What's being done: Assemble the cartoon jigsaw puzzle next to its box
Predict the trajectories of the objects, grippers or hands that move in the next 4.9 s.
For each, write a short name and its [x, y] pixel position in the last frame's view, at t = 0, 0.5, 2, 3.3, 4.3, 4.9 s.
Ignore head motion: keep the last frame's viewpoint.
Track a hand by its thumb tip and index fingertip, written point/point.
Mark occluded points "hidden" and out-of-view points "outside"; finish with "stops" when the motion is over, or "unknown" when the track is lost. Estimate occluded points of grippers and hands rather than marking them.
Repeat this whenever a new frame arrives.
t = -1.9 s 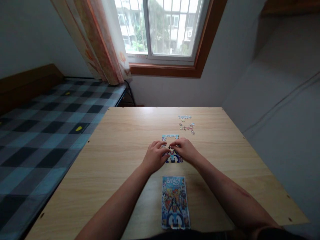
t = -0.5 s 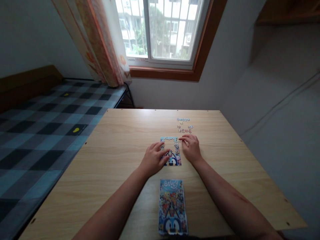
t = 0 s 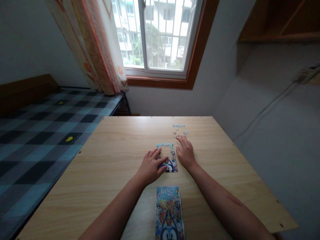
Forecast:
light blue jigsaw piece: [184, 126] [184, 126] [183, 125] [186, 127] [175, 138] [170, 142]
left hand: [165, 167]/[168, 158] [153, 154]/[151, 146] [140, 138]/[136, 133] [140, 139]/[136, 134] [167, 144]/[168, 142] [169, 146]/[169, 143]
right hand: [178, 147]/[176, 139] [178, 147]/[177, 137] [185, 126]/[184, 125] [186, 129]/[185, 127] [176, 139]/[175, 138] [171, 143]/[169, 141]

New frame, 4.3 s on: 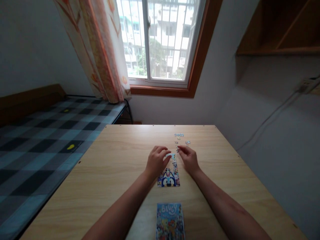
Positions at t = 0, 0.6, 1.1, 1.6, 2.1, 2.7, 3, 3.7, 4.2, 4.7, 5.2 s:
light blue jigsaw piece: [178, 148] [173, 153] [170, 156] stops
left hand: [169, 155]/[170, 152] [171, 156]/[172, 153] [168, 155]/[169, 154] [169, 158]/[169, 155] [169, 158]/[171, 157] [169, 158]/[171, 156] [170, 158]/[172, 157] [158, 146]/[159, 143] [155, 147]/[154, 143] [151, 145]/[147, 139] [150, 146]/[147, 140]
right hand: [179, 150]/[177, 148] [174, 153]/[171, 151] [179, 150]/[175, 148] [177, 152]/[174, 152] [178, 153]/[174, 153] [179, 151]/[176, 151] [186, 147]/[182, 146] [195, 144]/[192, 142] [198, 139]/[195, 137] [195, 137]/[192, 135] [192, 139]/[189, 138]

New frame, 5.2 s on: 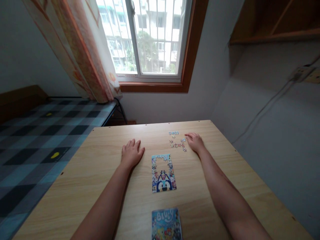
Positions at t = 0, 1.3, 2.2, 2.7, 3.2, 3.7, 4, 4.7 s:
Bluey puzzle box: [166, 233] [166, 233] [166, 233] outside [171, 231] [169, 220] stops
light blue jigsaw piece: [178, 133] [183, 136] [184, 136] [187, 133] [172, 140] [168, 155] [165, 157] [163, 161]
left hand: [142, 148]/[139, 142] [142, 148]/[140, 142] [143, 148]/[141, 143] outside [168, 210]/[163, 208] [163, 159]/[163, 154] [163, 160]/[164, 157] [164, 163]/[164, 162]
right hand: [187, 137]/[184, 136] [184, 136]/[184, 136] [186, 136]/[186, 136] [188, 133]/[188, 133] [173, 139]/[173, 138] [167, 156]/[167, 154] [167, 158]/[166, 156] [169, 160]/[169, 152]

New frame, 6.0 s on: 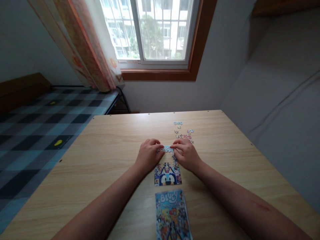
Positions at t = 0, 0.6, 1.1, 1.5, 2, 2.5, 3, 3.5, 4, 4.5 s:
blue and white jigsaw piece: [191, 131] [191, 131] [191, 131] [191, 131] [191, 131] [197, 133] [198, 133] [197, 133] [187, 134] [161, 150]
left hand: [163, 151]/[164, 149] [163, 151]/[164, 151] [163, 152]/[165, 150] [163, 152]/[165, 151] [155, 143]/[156, 141] [145, 137]/[146, 137] [145, 137]/[146, 137] [144, 136]/[146, 137] [150, 141]/[150, 139] [154, 146]/[150, 136]
right hand: [174, 149]/[169, 149] [171, 153]/[167, 152] [170, 152]/[166, 151] [172, 150]/[168, 147] [196, 133]/[192, 128] [197, 133]/[198, 131] [200, 132]/[197, 130] [197, 133]/[197, 132] [188, 136]/[185, 134] [162, 149]/[161, 147]

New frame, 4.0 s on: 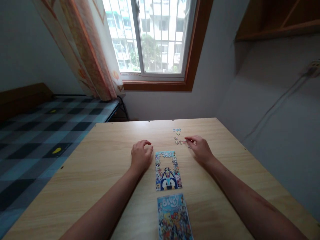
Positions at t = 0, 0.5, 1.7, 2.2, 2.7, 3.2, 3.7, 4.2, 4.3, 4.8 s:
blue and white jigsaw piece: [186, 140] [162, 155] stops
left hand: [151, 147]/[151, 145] [155, 152]/[152, 143] [156, 151]/[153, 144] [160, 153]/[154, 143] [159, 152]/[153, 143] [158, 151]/[152, 143] [142, 144]/[148, 141] [136, 145]/[141, 141] [137, 145]/[142, 141] [139, 146]/[143, 144]
right hand: [187, 141]/[184, 140] [163, 155]/[162, 153] [182, 131]/[181, 131] [181, 143]/[178, 141] [169, 159]/[166, 158] [170, 157]/[166, 153] [181, 136]/[177, 135] [181, 129]/[179, 128] [179, 132]/[180, 131] [189, 142]/[186, 139]

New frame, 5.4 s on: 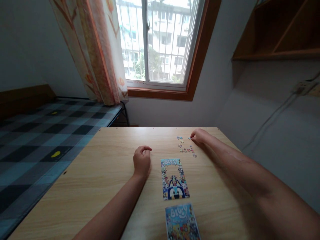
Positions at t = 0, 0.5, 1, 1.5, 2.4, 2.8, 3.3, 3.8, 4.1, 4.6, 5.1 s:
light blue jigsaw piece: [191, 139] [191, 140] [175, 155] [169, 166] stops
left hand: [147, 152]/[151, 150] [150, 152]/[154, 152] [160, 156]/[157, 147] [162, 160]/[159, 149] [163, 160]/[159, 149] [165, 159]/[159, 147] [168, 162]/[160, 148] [167, 159]/[161, 148] [165, 158]/[162, 150] [166, 163]/[167, 159] [167, 163]/[168, 159]
right hand: [194, 141]/[194, 143] [193, 141]/[192, 141] [178, 157]/[176, 156] [172, 168]/[170, 165] [171, 165]/[167, 162] [203, 133]/[202, 126] [206, 134]/[202, 133] [182, 135]/[182, 134] [182, 138]/[181, 135] [185, 137]/[186, 136] [181, 147]/[180, 145]

